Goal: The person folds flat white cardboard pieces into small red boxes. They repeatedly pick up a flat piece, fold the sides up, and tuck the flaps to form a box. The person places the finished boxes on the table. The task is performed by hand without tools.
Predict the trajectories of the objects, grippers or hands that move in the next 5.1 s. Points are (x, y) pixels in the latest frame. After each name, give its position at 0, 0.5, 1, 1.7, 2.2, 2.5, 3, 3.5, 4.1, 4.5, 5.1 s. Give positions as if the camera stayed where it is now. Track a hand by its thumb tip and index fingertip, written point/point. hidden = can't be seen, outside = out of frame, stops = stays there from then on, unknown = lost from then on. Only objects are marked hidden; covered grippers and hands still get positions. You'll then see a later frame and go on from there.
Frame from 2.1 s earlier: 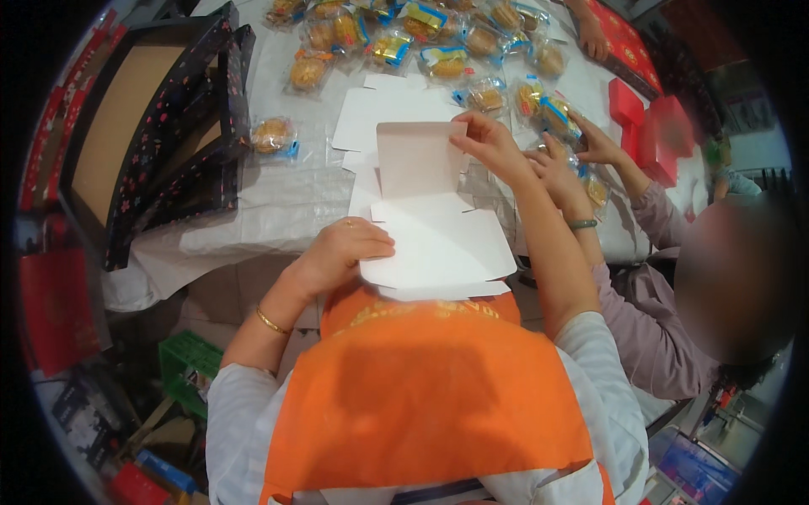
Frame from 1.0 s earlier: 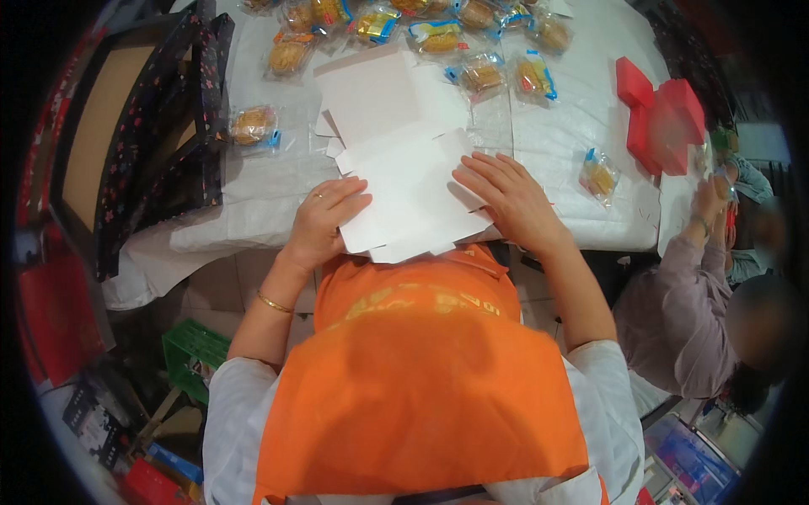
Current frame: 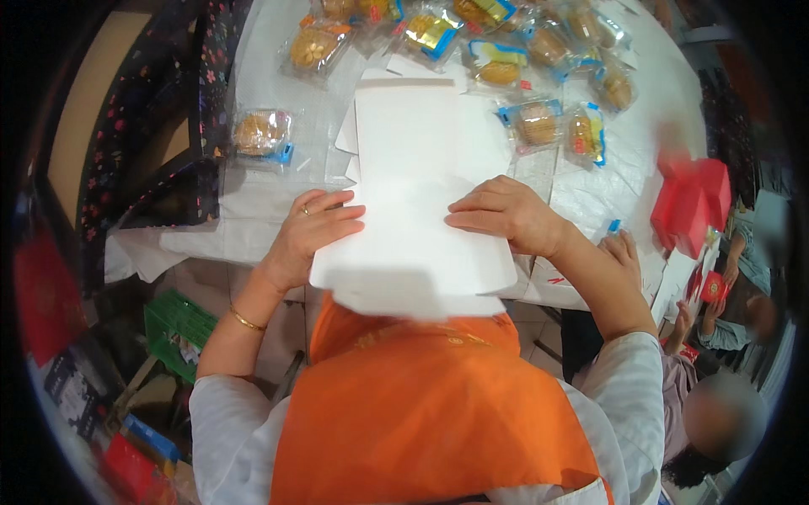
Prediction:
red and white folding cardboard box: (411, 215) (403, 189) (414, 186) (404, 203) (434, 188) (458, 202) (460, 264) (451, 291) (450, 275) (449, 284) (445, 291)
left hand: (350, 249)/(363, 225) (356, 223)/(353, 203) (350, 223)/(355, 202) (352, 238)/(361, 209) (330, 158)/(313, 107) (369, 259)/(366, 171) (423, 289)/(446, 252) (424, 293)/(433, 272) (432, 281)/(438, 265) (428, 281)/(436, 263) (422, 290)/(431, 275)
right hand: (485, 230)/(457, 217) (469, 208)/(461, 191) (488, 213)/(489, 170) (460, 229)/(444, 205) (534, 218)/(544, 186) (522, 221)/(521, 204) (518, 232)/(514, 211) (487, 303)/(488, 289) (490, 197)/(488, 200) (465, 247)/(464, 231) (467, 247)/(455, 230)

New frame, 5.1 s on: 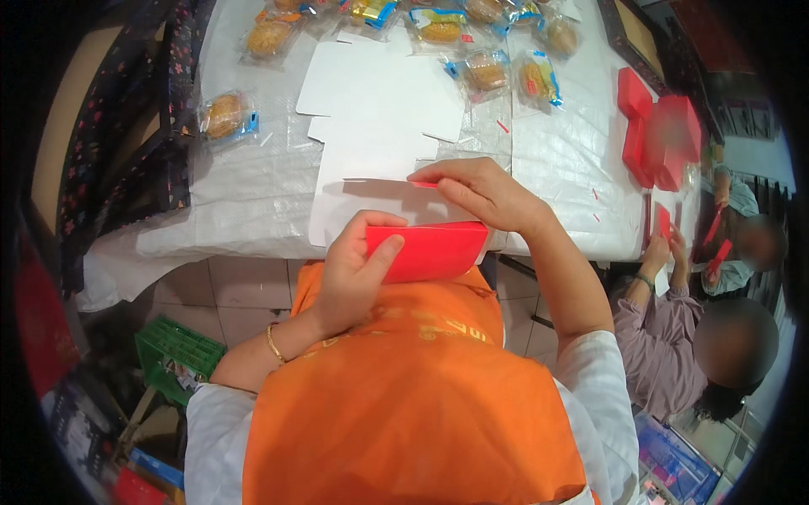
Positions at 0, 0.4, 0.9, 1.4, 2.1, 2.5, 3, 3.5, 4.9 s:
left hand: (395, 241)/(403, 225) (395, 229)/(403, 210) (398, 228)/(399, 210) (399, 231)/(404, 214) (390, 222)/(408, 219) (388, 220)/(407, 216) (385, 220)/(407, 218) (378, 218)/(404, 220) (384, 216)/(394, 200)
right hand: (434, 191)/(420, 180) (447, 187)/(434, 178) (451, 205)/(446, 201) (447, 208)/(444, 201) (447, 210)/(446, 204) (449, 210)/(450, 205) (447, 211)/(449, 207) (448, 217)/(452, 210) (455, 239)/(451, 233)

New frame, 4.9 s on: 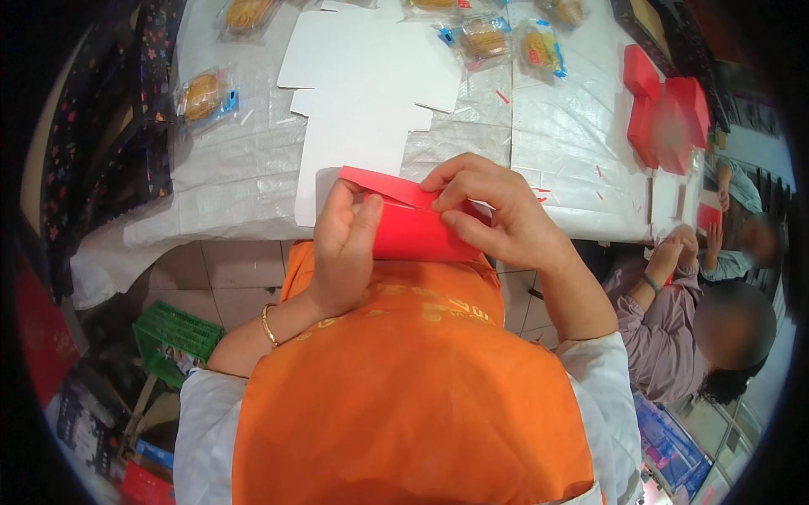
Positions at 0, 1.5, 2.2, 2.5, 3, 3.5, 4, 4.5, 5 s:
red and white folding cardboard box: (415, 222) (489, 240) (500, 268) (491, 252) (471, 261) (465, 277) (471, 276) (471, 278) (470, 266)
left hand: (373, 193)/(385, 175) (424, 195)/(435, 171) (466, 243)/(438, 220) (438, 183)/(434, 154) (433, 188)/(446, 176) (454, 229)/(471, 208) (471, 210)/(486, 203) (461, 230)/(485, 194) (459, 217)/(482, 187)
right hand: (452, 217)/(448, 211) (581, 201)/(544, 191) (593, 213)/(564, 210) (577, 197)/(569, 159) (552, 200)/(519, 189) (523, 238)/(496, 210) (539, 227)/(513, 209) (545, 257)/(512, 227) (546, 246)/(518, 221)

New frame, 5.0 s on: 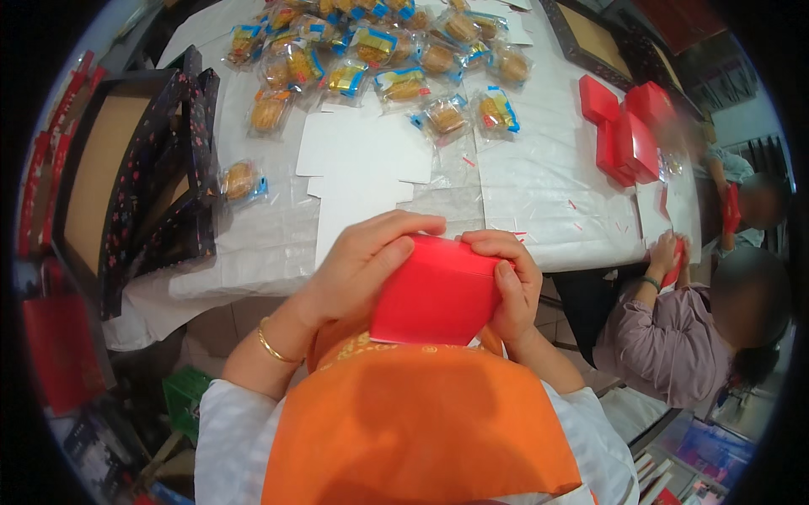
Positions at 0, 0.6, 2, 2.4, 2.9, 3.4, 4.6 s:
red and white folding cardboard box: (436, 288) (433, 287) (439, 293) (433, 292) (432, 287) (427, 289) (419, 297)
left hand: (414, 248)/(436, 229) (425, 247)/(438, 215) (426, 260)/(434, 211) (403, 251)/(418, 238) (399, 259)/(402, 236) (395, 260)/(397, 238) (406, 265)/(418, 238)
right hand: (498, 265)/(473, 251) (485, 265)/(478, 250) (470, 262)/(436, 237) (483, 268)/(462, 238) (481, 266)/(477, 228) (498, 259)/(473, 254) (456, 280)/(438, 244)

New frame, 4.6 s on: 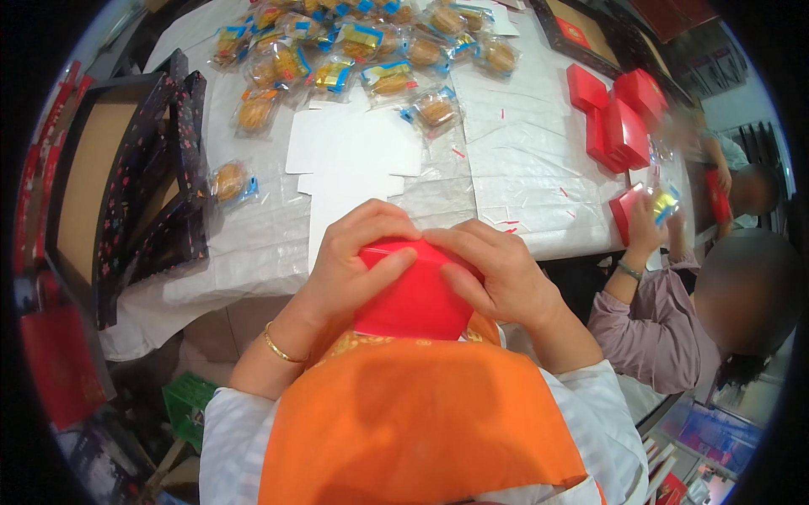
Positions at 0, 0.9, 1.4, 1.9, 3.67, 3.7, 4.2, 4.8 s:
red and white folding cardboard box: (415, 288) (425, 248) (438, 275) (453, 272) (432, 283) (432, 283) (430, 288) (433, 293)
left hand: (400, 256)/(411, 229) (387, 245)/(343, 184) (411, 270)/(391, 216) (419, 299)/(416, 247) (371, 270)/(383, 264) (371, 271)/(383, 265) (366, 251)/(381, 254) (383, 264)/(394, 245)
right hand: (451, 269)/(431, 234) (478, 231)/(493, 195) (475, 236)/(467, 219) (509, 206)/(493, 208) (501, 254)/(485, 244) (499, 254)/(485, 246) (495, 247)/(480, 240) (504, 260)/(477, 245)

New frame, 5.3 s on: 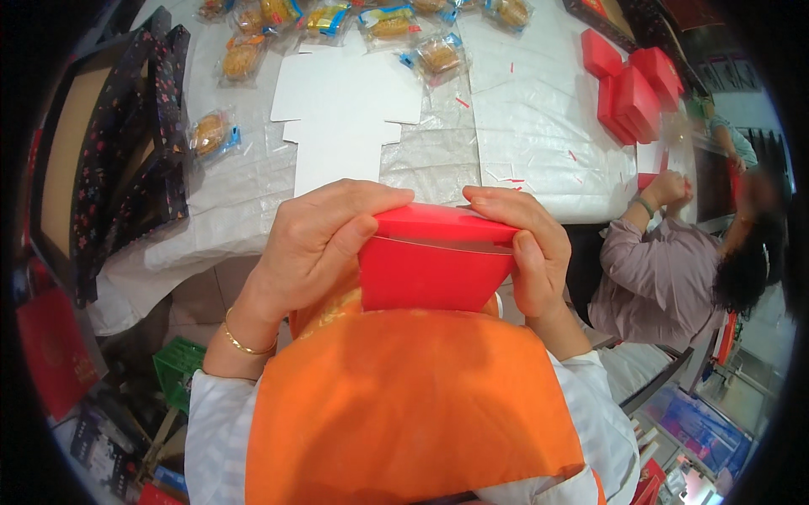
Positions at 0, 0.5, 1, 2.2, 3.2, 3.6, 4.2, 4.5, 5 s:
red and white folding cardboard box: (434, 258) (436, 249) (427, 244) (418, 181) (381, 241) (393, 241) (397, 243) (405, 227) (384, 208)
left hand: (372, 212)/(400, 200) (394, 218)/(422, 200) (396, 208)/(404, 193) (386, 146)/(386, 117) (349, 216)/(354, 178) (345, 209)/(348, 174) (370, 228)/(354, 161) (361, 232)/(346, 166) (344, 207)/(343, 164)
right hand: (517, 232)/(478, 205) (515, 238)/(476, 210) (471, 213)/(461, 197) (450, 190)/(468, 155) (409, 228)/(389, 180) (459, 228)/(430, 191) (421, 228)/(414, 191) (421, 162)/(423, 163) (435, 84)/(438, 22)

